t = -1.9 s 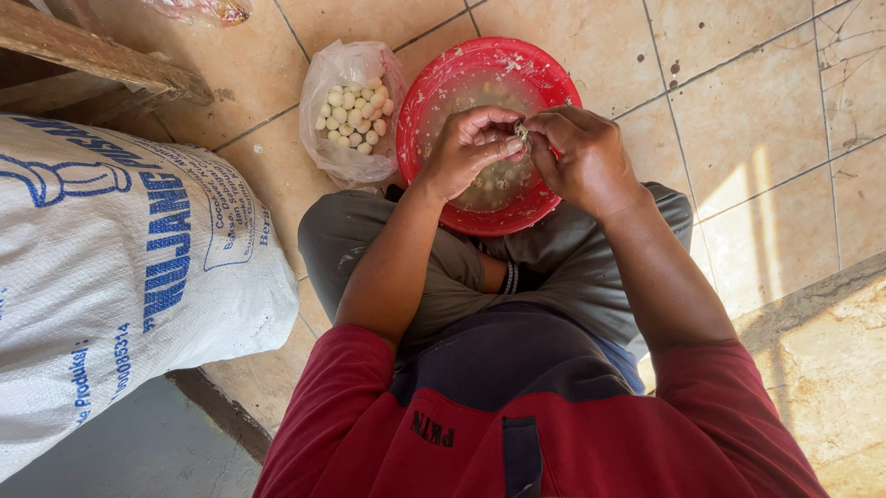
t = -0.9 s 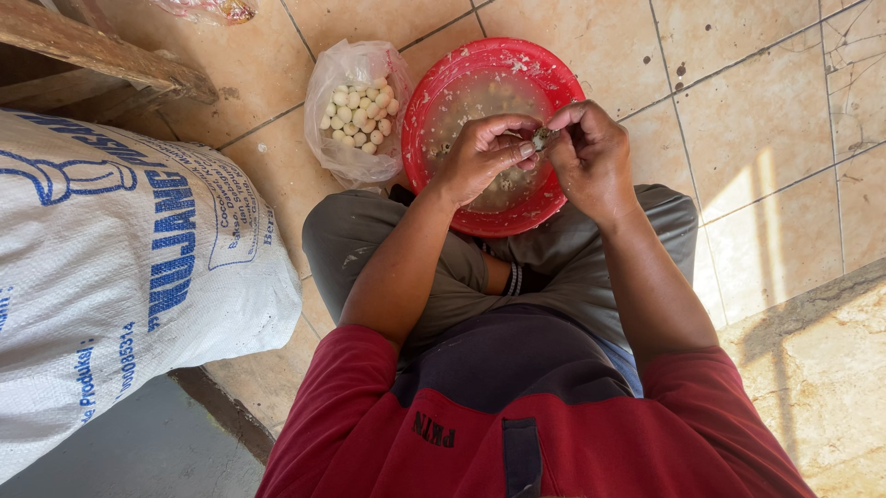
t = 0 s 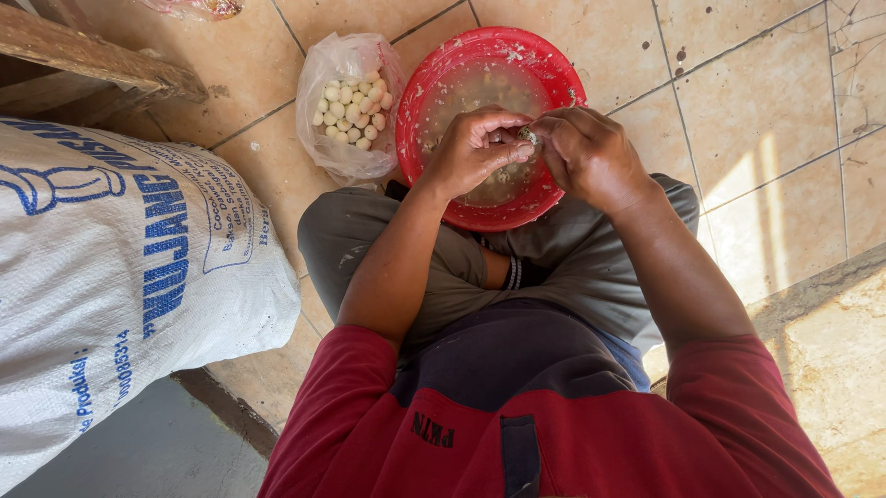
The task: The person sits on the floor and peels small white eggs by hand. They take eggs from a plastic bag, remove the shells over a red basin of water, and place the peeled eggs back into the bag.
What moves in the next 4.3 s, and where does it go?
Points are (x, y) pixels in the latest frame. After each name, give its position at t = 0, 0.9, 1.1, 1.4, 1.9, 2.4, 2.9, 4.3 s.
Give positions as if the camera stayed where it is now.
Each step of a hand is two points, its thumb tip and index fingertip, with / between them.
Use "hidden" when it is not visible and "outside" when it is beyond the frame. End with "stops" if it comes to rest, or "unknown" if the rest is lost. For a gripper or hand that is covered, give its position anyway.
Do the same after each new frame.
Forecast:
right hand: (541, 138)/(539, 127) (543, 141)/(550, 133) (552, 134)/(555, 126) (571, 114)/(565, 110) (549, 138)/(547, 130) (557, 130)/(558, 122) (554, 137)/(552, 131) (549, 138)/(557, 124)

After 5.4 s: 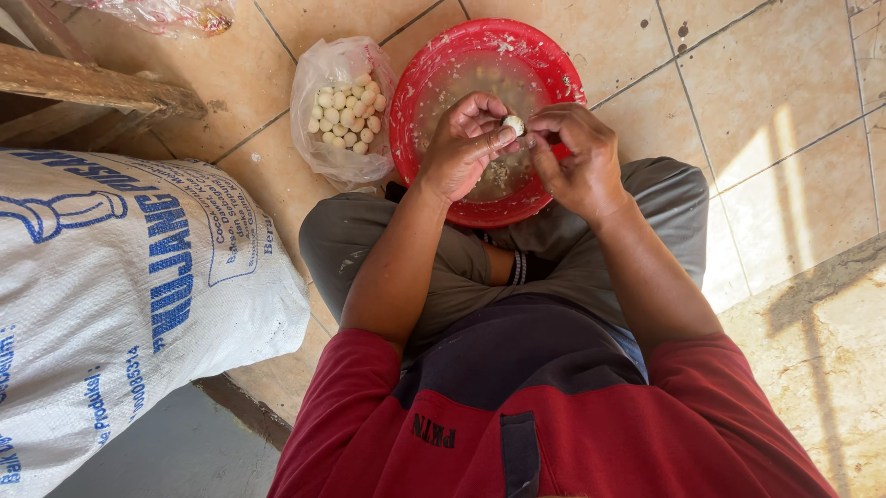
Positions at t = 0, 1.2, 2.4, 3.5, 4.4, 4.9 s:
left hand: (508, 129)/(501, 113) (519, 146)/(505, 130) (498, 111)/(511, 110) (513, 125)/(522, 111) (512, 131)/(508, 112) (507, 120)/(516, 106)

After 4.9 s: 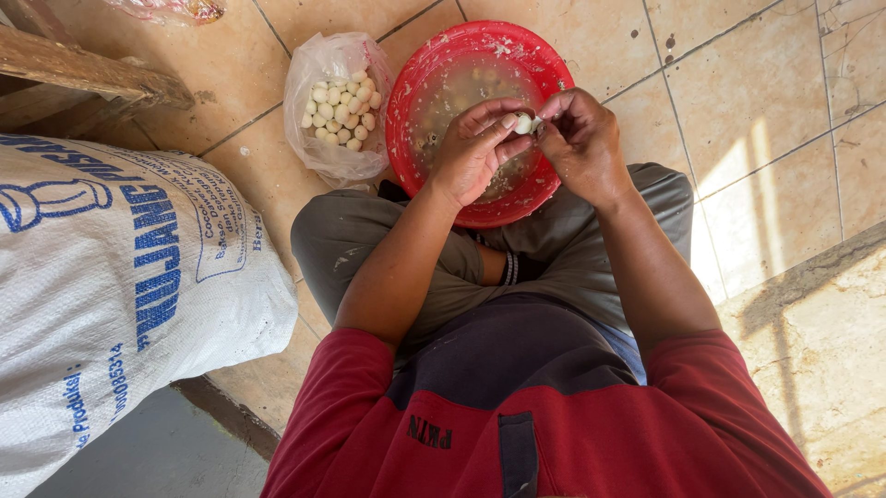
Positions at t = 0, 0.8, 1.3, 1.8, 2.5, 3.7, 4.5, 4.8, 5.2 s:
left hand: (509, 121)/(518, 108) (527, 148)/(533, 115) (526, 144)/(532, 117) (527, 142)/(536, 115) (513, 136)/(517, 116) (521, 142)/(536, 119) (512, 131)/(513, 116) (523, 141)/(516, 123) (524, 146)/(525, 122)
right hand: (542, 124)/(543, 116) (534, 141)/(537, 129) (538, 133)/(539, 129) (547, 126)/(544, 116) (527, 144)/(527, 129) (552, 126)/(551, 118) (530, 135)/(532, 125) (535, 132)/(536, 121) (541, 130)/(549, 120)

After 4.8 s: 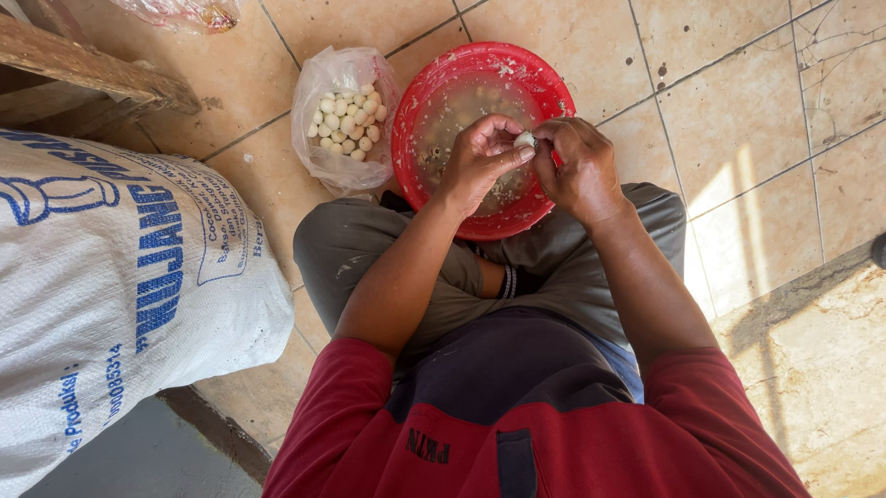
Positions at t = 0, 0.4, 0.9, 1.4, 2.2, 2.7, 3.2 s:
small white quail egg: (525, 142) (530, 145) (527, 147) (525, 142) (524, 132) (515, 131) (477, 122)
left hand: (527, 151)/(521, 134) (529, 157)/(530, 133) (523, 158)/(529, 136) (515, 146)/(523, 132) (510, 132)/(525, 119) (507, 136)/(518, 122) (465, 114)/(487, 102)
right hand: (540, 143)/(542, 133) (546, 142)/(554, 132) (544, 145)/(549, 138) (542, 147)/(551, 136) (541, 143)/(540, 124) (528, 139)/(533, 125) (543, 111)/(538, 105)

